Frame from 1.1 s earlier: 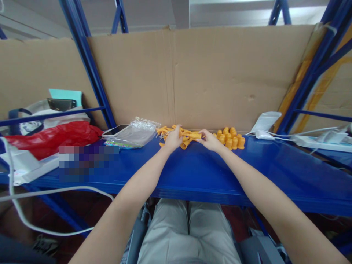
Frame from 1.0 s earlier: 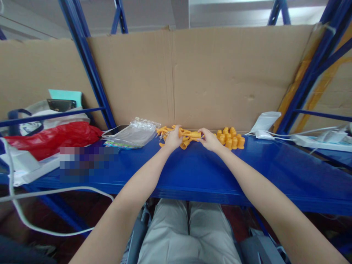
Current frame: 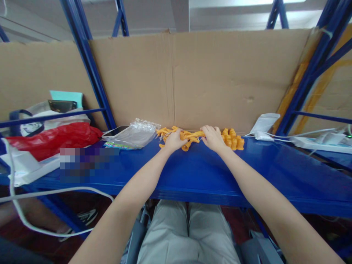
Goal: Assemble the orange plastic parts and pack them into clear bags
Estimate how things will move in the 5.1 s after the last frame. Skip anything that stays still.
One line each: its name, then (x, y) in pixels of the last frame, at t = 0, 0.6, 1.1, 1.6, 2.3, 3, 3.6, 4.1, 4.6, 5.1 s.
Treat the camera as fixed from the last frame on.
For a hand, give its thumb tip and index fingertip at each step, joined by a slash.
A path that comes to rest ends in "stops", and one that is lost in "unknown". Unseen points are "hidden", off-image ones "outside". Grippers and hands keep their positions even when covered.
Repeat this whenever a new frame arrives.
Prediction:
orange plastic cap: (201, 133) hidden hidden hidden hidden (210, 143) (213, 145) (213, 145) hidden hidden
right hand: (203, 135)/(199, 131) (196, 140)/(194, 139) (198, 138)/(195, 137) (198, 138)/(196, 137) (199, 141)/(197, 139) (208, 139)/(208, 138) (212, 143)/(208, 140) (210, 145)/(208, 143) (198, 140)/(197, 144) (188, 147)/(187, 145)

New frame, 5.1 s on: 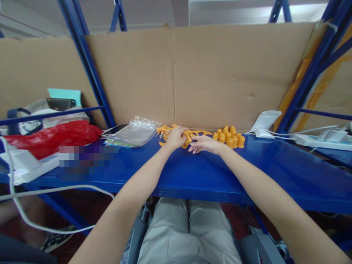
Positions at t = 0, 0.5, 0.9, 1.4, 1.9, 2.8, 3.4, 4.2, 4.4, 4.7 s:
orange T-shaped plastic handle: (188, 135) (190, 133) (192, 136) (191, 137) (191, 137) (189, 120) (178, 127) stops
orange plastic cap: (185, 144) (185, 144) (185, 144) (185, 144) (185, 144) (185, 144) (187, 145) (191, 146) (194, 142) (195, 139)
left hand: (183, 136)/(188, 129) (192, 138)/(193, 132) (198, 144)/(196, 141) (196, 142)/(194, 141) (196, 141)/(194, 142) (178, 126)/(180, 128) (173, 130)/(175, 128) (178, 130)/(177, 127) stops
right hand: (188, 145)/(187, 143) (193, 139)/(194, 140) (194, 137)/(195, 139) (194, 139)/(195, 140) (194, 141)/(193, 141) (192, 147)/(186, 139) (186, 150)/(183, 144) (191, 146)/(187, 147) (193, 142)/(189, 142) (194, 139)/(188, 138)

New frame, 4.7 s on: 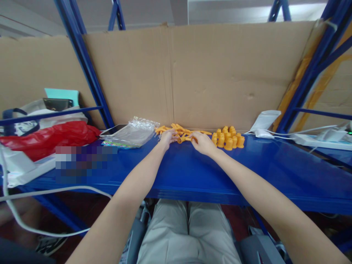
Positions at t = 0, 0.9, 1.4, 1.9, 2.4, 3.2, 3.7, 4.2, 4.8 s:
orange plastic cap: (194, 139) (195, 135) (193, 139) (194, 138) (197, 131) (195, 134) stops
left hand: (175, 132)/(176, 129) (181, 137)/(185, 134) (178, 139)/(182, 137) (179, 137)/(183, 133) (181, 134)/(184, 130) (181, 134)/(181, 123) stops
right hand: (193, 139)/(187, 138) (195, 136)/(188, 138) (198, 138)/(192, 137) (195, 138)/(195, 137) (199, 134)/(197, 130) (197, 129)/(198, 133) (195, 131)/(197, 130) (195, 131)/(197, 129) (196, 130)/(198, 132)

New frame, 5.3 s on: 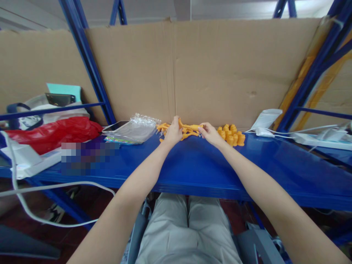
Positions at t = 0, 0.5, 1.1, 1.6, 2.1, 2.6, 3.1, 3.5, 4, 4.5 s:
orange plastic cap: (196, 128) (195, 130) (196, 130) (198, 133) (204, 132) (208, 132) (207, 136) (208, 137) stops
left hand: (180, 129)/(181, 117) (179, 130)/(181, 120) (180, 133)/(180, 124) (183, 134)/(184, 125) (178, 134)/(178, 124) stops
right hand: (196, 127)/(199, 128) (195, 128)/(199, 130) (197, 133)/(195, 129) (195, 136)/(193, 132) (201, 134)/(200, 131) (205, 132)/(204, 127) (206, 134)/(205, 130) (209, 137)/(208, 132) (211, 137)/(210, 131) (212, 136)/(210, 131)

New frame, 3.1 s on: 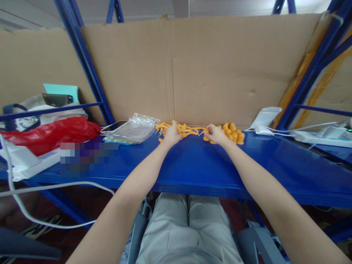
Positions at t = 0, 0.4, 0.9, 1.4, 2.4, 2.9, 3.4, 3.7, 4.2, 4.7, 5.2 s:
orange plastic cap: (207, 135) (208, 136) (210, 136) (210, 136) hidden hidden hidden hidden hidden (217, 132) (217, 132)
orange T-shaped plastic handle: (184, 129) (184, 130) (184, 129) (184, 130) (187, 130) (191, 130) (201, 125) (202, 125) (197, 126) (184, 116) (177, 120)
left hand: (180, 134)/(180, 125) (180, 135)/(180, 125) (180, 134)/(180, 125) (180, 134)/(180, 125) (183, 134)/(186, 124) (187, 133)/(191, 127) (198, 140)/(197, 139) (196, 140)/(197, 140) (195, 134)/(196, 135) (183, 121)/(183, 123) (178, 126)/(178, 128)
right hand: (206, 133)/(205, 129) (209, 136)/(207, 131) (211, 136)/(210, 130) (212, 135)/(209, 130) (191, 133)/(193, 140) (190, 141)/(193, 142) (194, 134)/(196, 135) (193, 133)/(195, 137) (197, 132)/(198, 138) (199, 136)/(198, 140) (199, 137)/(198, 141)

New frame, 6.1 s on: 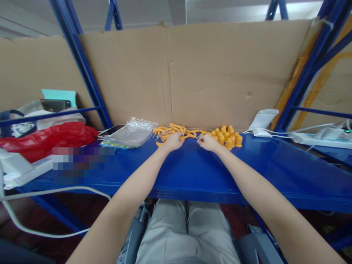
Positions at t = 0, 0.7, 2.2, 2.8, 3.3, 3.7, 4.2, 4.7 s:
orange plastic cap: (181, 139) (190, 145) (197, 128) (194, 133) stops
orange T-shaped plastic handle: (190, 135) (186, 137) (182, 125) (182, 131) stops
left hand: (182, 139)/(184, 137) (181, 143)/(188, 139) (183, 134)/(182, 129) (178, 134)/(182, 130) (178, 133)/(179, 124) stops
right hand: (199, 141)/(197, 144) (187, 147)/(186, 144) (195, 130)/(193, 125) (193, 135)/(191, 132) (196, 129)/(196, 135) (195, 130)/(196, 136) (195, 130)/(196, 135) (195, 130)/(195, 133)

